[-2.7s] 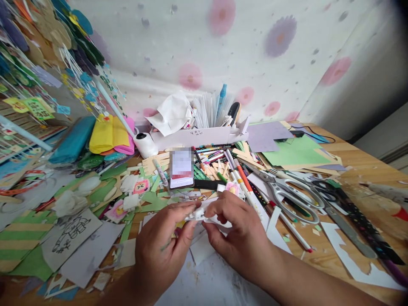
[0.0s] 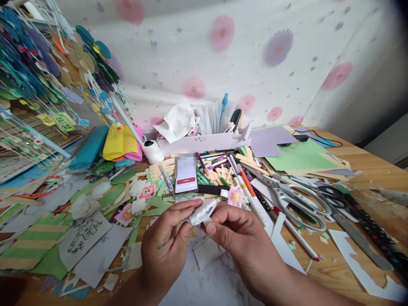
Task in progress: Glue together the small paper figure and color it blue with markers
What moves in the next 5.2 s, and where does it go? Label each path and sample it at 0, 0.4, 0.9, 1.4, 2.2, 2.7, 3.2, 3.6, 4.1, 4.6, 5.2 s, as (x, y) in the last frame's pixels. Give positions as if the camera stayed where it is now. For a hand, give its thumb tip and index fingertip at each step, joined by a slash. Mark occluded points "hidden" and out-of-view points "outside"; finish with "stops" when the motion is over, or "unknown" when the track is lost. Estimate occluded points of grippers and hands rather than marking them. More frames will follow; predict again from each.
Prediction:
small white paper figure: (202, 212) (204, 213) (191, 202) (192, 200) (206, 214) (205, 219) (207, 221) (208, 220) (206, 218) (204, 217) (207, 222)
short white paper strip: (207, 222) (208, 227) (202, 227) (206, 224) (213, 205) (214, 210) (217, 214) (219, 217) (215, 211) (214, 209) (217, 216)
left hand: (188, 221)/(194, 214) (188, 221)/(196, 216) (182, 210)/(185, 202) (185, 209)/(187, 201) (200, 221)/(204, 212) (201, 222)/(206, 217) (202, 223)/(207, 218) (202, 223)/(206, 218) (201, 219)/(205, 214) (198, 219)/(202, 214) (201, 223)/(205, 216)
right hand: (204, 227)/(212, 239) (206, 231)/(216, 247) (217, 213)/(206, 212) (218, 234)/(208, 222) (217, 209)/(218, 194) (218, 217)/(213, 206) (222, 221)/(219, 219) (226, 219)/(220, 217) (220, 215)/(221, 221) (216, 212)/(220, 216) (223, 222)/(220, 230)

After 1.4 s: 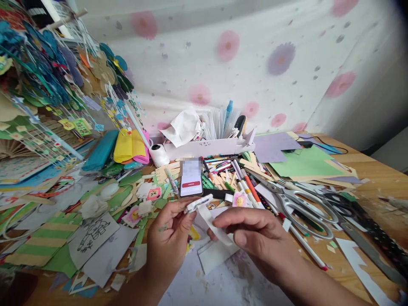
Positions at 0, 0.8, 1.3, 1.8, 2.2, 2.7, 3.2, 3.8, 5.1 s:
small white paper figure: (200, 202) (213, 216) (213, 221) (215, 222) (215, 222) (213, 220) (212, 219) (214, 223) (210, 224)
short white paper strip: (215, 224) (220, 207) (222, 212) (224, 216) (226, 219) (223, 213) (222, 211) (224, 218) (214, 239)
left hand: (192, 211)/(195, 203) (207, 222)/(212, 214) (208, 224)/(214, 219) (209, 225)/(215, 219) (209, 224)/(213, 220) (209, 221)/(212, 216) (206, 221)/(209, 215) (208, 224)/(213, 218) (198, 228)/(204, 224)
right hand: (227, 234)/(218, 223) (224, 211)/(225, 197) (225, 219)/(221, 208) (229, 223)/(227, 220) (233, 222)/(227, 219) (227, 217)/(229, 223) (224, 213)/(227, 218) (231, 224)/(227, 232) (232, 222)/(223, 228)

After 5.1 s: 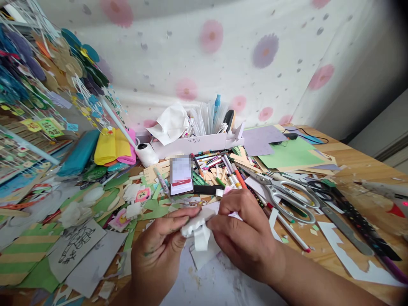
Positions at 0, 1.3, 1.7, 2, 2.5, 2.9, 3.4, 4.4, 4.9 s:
small white paper figure: (197, 223) (200, 225) (200, 228) (198, 225) (197, 224) (196, 223) (197, 221) (196, 214) (195, 211)
short white paper strip: (201, 238) (208, 242) (210, 248) (209, 243) (209, 240) (206, 241) (207, 238) (203, 227) (201, 223)
white and red hot glue gun: (390, 192) (390, 192) (390, 192) (390, 192) (390, 192) (390, 192) (390, 192) (390, 192) (359, 205)
right hand: (219, 219)/(210, 226) (219, 227)/(207, 234) (215, 235)/(214, 250) (219, 232)/(214, 240) (221, 226)/(209, 228) (215, 229)/(201, 233) (218, 227)/(205, 230) (356, 220)/(352, 221) unknown

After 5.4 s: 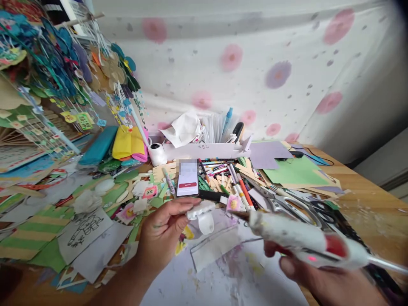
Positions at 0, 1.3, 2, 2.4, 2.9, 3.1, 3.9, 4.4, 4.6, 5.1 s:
white and red hot glue gun: (306, 239) (274, 235) (275, 232) (271, 238) (278, 237) (274, 233) (274, 243) (274, 245) (270, 245) (272, 240)
right hand: (263, 259)/(263, 252) (254, 226)/(250, 242) (269, 240)/(269, 253) (265, 240)/(267, 254) (269, 244)/(272, 259) (267, 239)/(270, 258) (265, 247)/(257, 258) (266, 249)/(259, 262) (263, 249)/(259, 263) (263, 244)/(267, 264)

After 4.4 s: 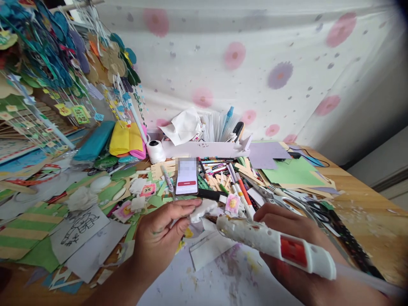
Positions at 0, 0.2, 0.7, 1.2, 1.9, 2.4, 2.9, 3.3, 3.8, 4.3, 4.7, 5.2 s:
small white paper figure: (203, 211) (204, 212) (203, 211) (205, 212) (219, 229) (221, 237) (213, 228) (189, 202) (191, 203) (191, 203) (188, 201) (191, 203)
short white paper strip: (209, 224) (208, 224) (210, 223) (214, 224) (224, 222) hidden hidden hidden hidden hidden hidden hidden
white and red hot glue gun: (277, 245) (273, 245) (275, 240) (301, 214) (244, 194) (237, 191) (249, 184) (265, 222) (250, 228) (253, 230) stops
left hand: (186, 215)/(198, 212) (188, 216)/(199, 212) (187, 216)/(197, 210) (195, 217)/(202, 210) (210, 231)/(216, 224) (211, 236)/(216, 228) (203, 227)/(214, 223) (177, 207)/(185, 201) (179, 208)/(186, 201) (179, 207)/(187, 201) (180, 204)/(185, 196) (182, 206)/(187, 200)
right hand: (268, 249)/(262, 262) (266, 249)/(262, 263) (266, 244)/(270, 264) (263, 225)/(259, 217) (225, 217)/(231, 211) (218, 226)/(223, 211) (234, 211)/(234, 198) (240, 237)/(234, 226) (239, 232)/(241, 245) (240, 235)/(246, 249) (242, 237)/(247, 247) (245, 238)/(251, 248)

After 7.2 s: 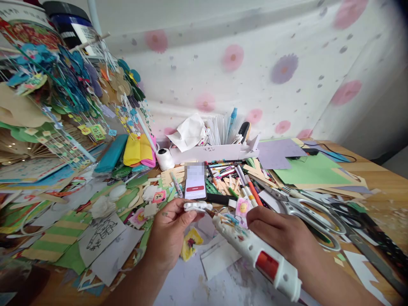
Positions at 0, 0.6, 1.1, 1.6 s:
small white paper figure: (198, 207) (204, 209) (208, 215) (213, 231)
white and red hot glue gun: (258, 253) (367, 201) outside outside
left hand: (196, 209)/(195, 204) (205, 216)/(199, 209) (215, 218)/(199, 206) (206, 232)/(204, 229)
right hand: (249, 233)/(255, 249) (312, 207)/(307, 202) outside (309, 247)/(309, 231)

